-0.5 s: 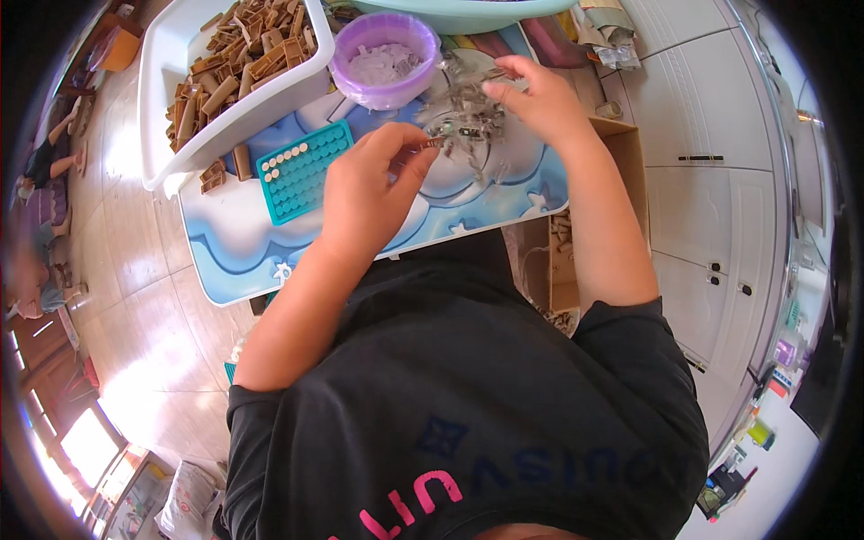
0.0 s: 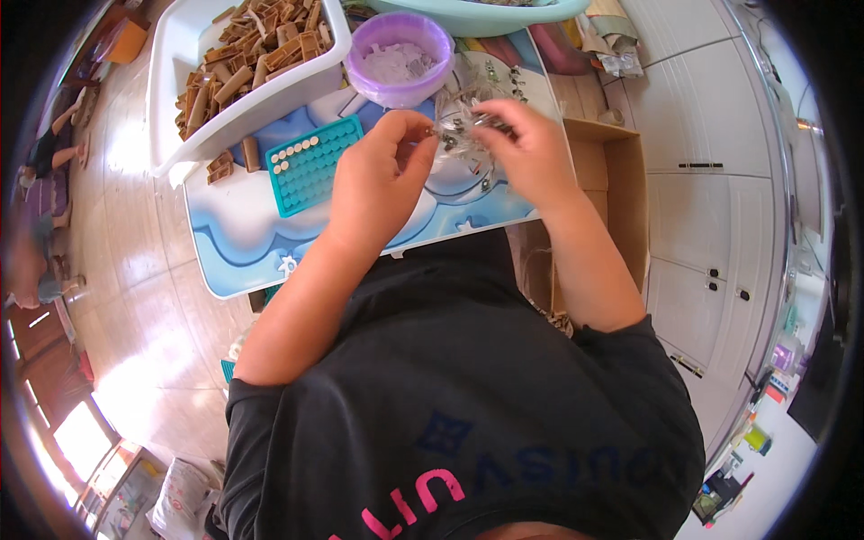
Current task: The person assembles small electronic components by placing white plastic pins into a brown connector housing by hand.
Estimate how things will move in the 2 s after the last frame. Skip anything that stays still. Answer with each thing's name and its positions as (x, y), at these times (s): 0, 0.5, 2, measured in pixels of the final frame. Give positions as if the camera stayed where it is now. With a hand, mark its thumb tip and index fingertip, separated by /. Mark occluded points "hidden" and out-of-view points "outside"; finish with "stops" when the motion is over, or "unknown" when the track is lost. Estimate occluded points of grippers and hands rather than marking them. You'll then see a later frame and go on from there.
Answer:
tangled bunch of wired green components: (468, 128) (476, 116) (468, 104)
left hand: (434, 142)/(426, 123) (413, 160)/(400, 129) (450, 167)/(451, 167)
right hand: (465, 141)/(472, 119) (498, 112)/(513, 58) (461, 185)/(461, 103)

